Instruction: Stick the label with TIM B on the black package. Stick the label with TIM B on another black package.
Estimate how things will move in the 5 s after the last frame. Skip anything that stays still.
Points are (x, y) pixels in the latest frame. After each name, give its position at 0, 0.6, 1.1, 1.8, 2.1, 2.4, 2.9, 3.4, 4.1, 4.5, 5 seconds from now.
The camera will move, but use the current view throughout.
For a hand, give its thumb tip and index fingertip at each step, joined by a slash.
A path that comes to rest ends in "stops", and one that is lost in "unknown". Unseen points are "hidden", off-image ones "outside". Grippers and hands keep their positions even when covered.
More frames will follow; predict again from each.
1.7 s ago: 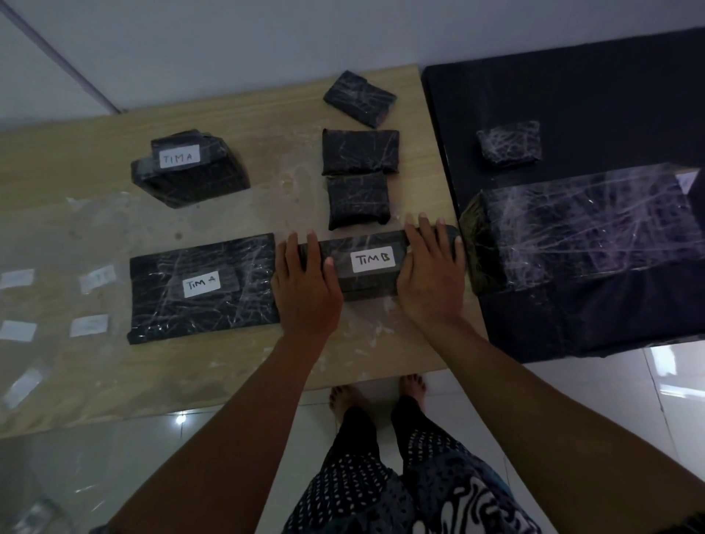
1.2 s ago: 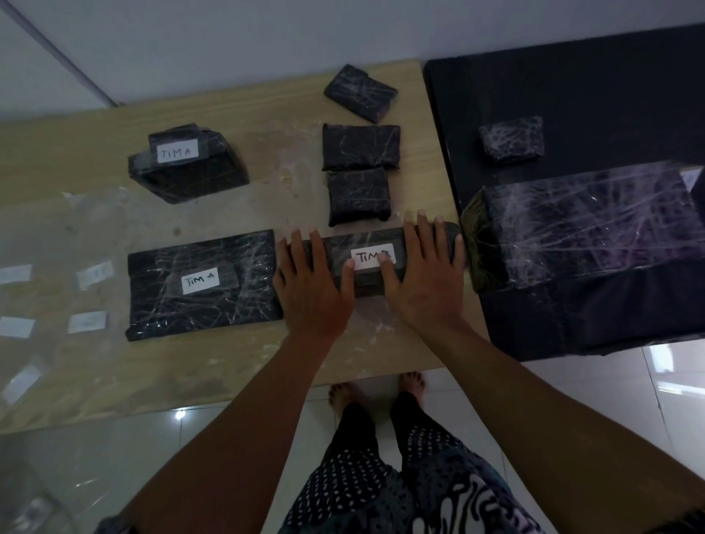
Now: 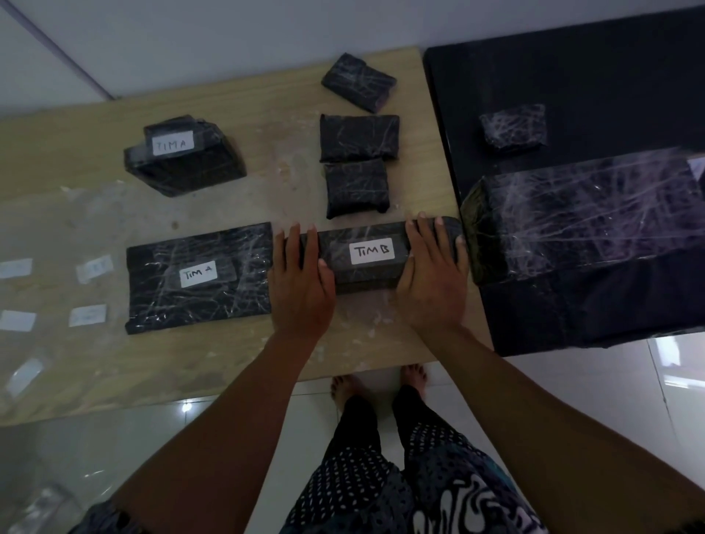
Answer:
white TIM B label: (15, 268) (15, 268) (15, 268) (15, 268) (15, 268) (15, 268) (15, 268) (8, 261) outside (6, 261) (149, 289)
left hand: (317, 260)/(307, 231) (289, 272)/(269, 242) (87, 377)/(60, 350) outside outside outside outside outside outside outside (136, 275)/(137, 262)
right hand: (415, 254)/(415, 219) (333, 254)/(329, 226) (142, 333)/(133, 295) outside outside outside (27, 281)/(35, 243) (23, 279)/(30, 236) outside outside/(2, 261) (157, 277)/(160, 267)

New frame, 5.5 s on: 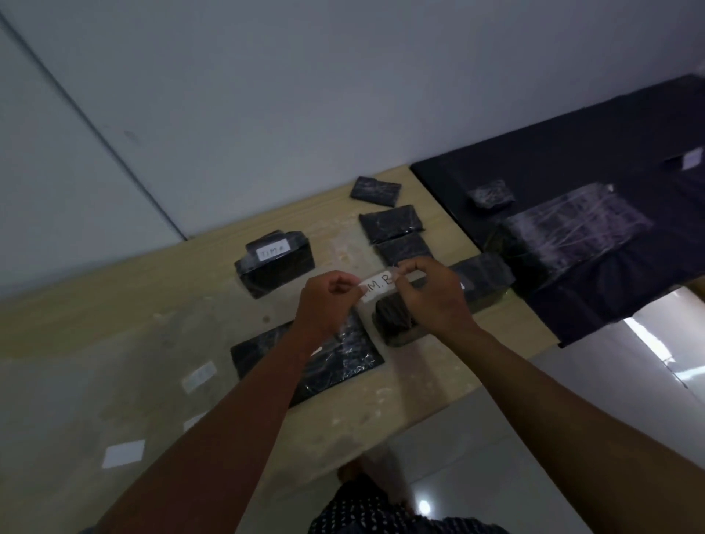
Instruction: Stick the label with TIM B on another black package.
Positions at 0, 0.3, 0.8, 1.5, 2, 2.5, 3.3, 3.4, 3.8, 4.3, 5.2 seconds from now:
white TIM B label: (377, 285) (399, 260) (416, 239) (411, 240) stops
left hand: (364, 290)/(359, 286) (384, 267)/(382, 266) (404, 242)/(402, 241) (395, 244)/(392, 244) (395, 248)/(390, 246) (397, 237)/(378, 248) (398, 234)/(378, 249) (398, 237)/(378, 249) (391, 246)/(379, 249) (403, 246)/(381, 247) (405, 250)/(388, 249)
right hand: (397, 277)/(399, 277) (418, 253)/(426, 249) (423, 237)/(431, 238) (413, 240)/(424, 246) (412, 240)/(419, 246) (405, 233)/(414, 236) (406, 232)/(412, 239) (403, 236)/(413, 239) (418, 237)/(416, 243) (405, 245)/(411, 240) (413, 251)/(409, 244)

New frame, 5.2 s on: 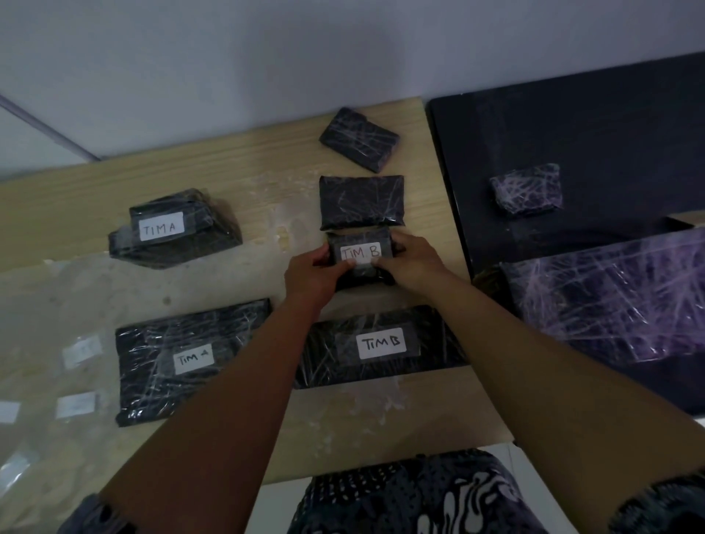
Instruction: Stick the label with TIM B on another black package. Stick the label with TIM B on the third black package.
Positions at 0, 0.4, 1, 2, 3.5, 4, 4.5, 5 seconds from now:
left hand: (356, 259)/(340, 245) (339, 266)/(328, 248) (362, 262)/(345, 247) (341, 259)/(327, 245) outside outside outside outside
right hand: (372, 259)/(374, 242) (391, 260)/(383, 239) (367, 263)/(375, 239) (390, 259)/(381, 242) outside outside outside outside/(10, 387)

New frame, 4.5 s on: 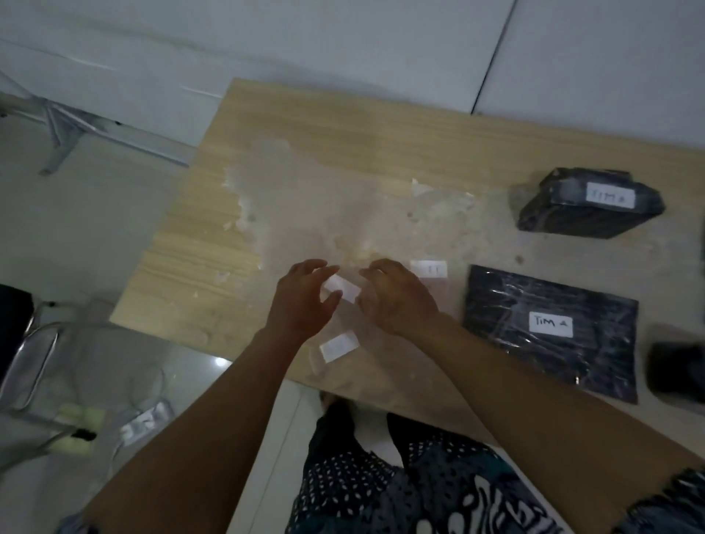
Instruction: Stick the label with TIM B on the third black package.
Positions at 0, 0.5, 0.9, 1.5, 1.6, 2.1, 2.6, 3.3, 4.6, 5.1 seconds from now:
white TIM B label: (343, 288) (341, 286) (343, 269) (393, 213) (408, 215) (582, 273) outside outside outside outside
left hand: (337, 296)/(335, 270) (330, 286)/(334, 274) (325, 268)/(330, 263) (365, 197)/(368, 200) (387, 212)/(386, 207) (558, 269)/(559, 268) outside outside outside outside
right hand: (357, 295)/(360, 271) (342, 294)/(355, 272) (337, 284)/(357, 257) (394, 219)/(394, 225) (407, 222)/(417, 221) (601, 293)/(625, 290) outside outside outside outside

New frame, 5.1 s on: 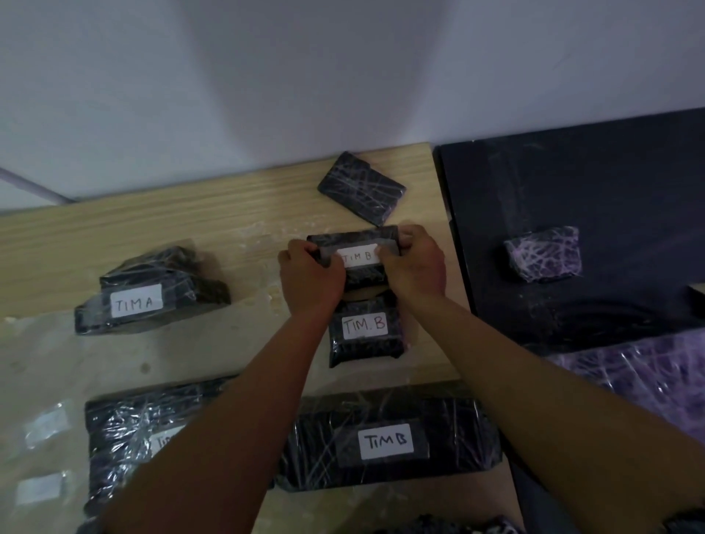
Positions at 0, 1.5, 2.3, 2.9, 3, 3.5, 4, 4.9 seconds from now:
left hand: (338, 254)/(316, 250) (325, 255)/(314, 246) (349, 259)/(315, 245) (321, 258)/(319, 246) (339, 257)/(322, 247) (321, 271)/(318, 245) (353, 258)/(318, 243) (342, 257)/(328, 258)
right hand: (379, 245)/(390, 236) (380, 243)/(391, 231) (365, 254)/(392, 229) (401, 245)/(391, 232) (379, 247)/(390, 232) (386, 259)/(393, 230) (383, 240)/(389, 239) (390, 248)/(396, 257)

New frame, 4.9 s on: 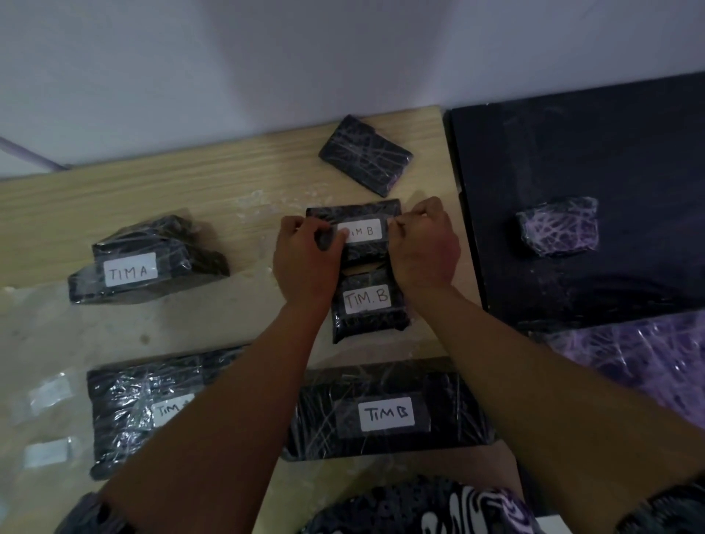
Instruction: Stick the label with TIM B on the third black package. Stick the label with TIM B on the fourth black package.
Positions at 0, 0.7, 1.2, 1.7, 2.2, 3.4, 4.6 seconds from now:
left hand: (344, 228)/(328, 230) (330, 242)/(322, 230) (311, 245)/(317, 227) (296, 251)/(296, 226) (47, 400)/(28, 364) outside outside
right hand: (394, 220)/(400, 229) (389, 227)/(392, 224) (408, 228)/(397, 224) (375, 233)/(368, 218) (149, 344)/(148, 313) outside outside

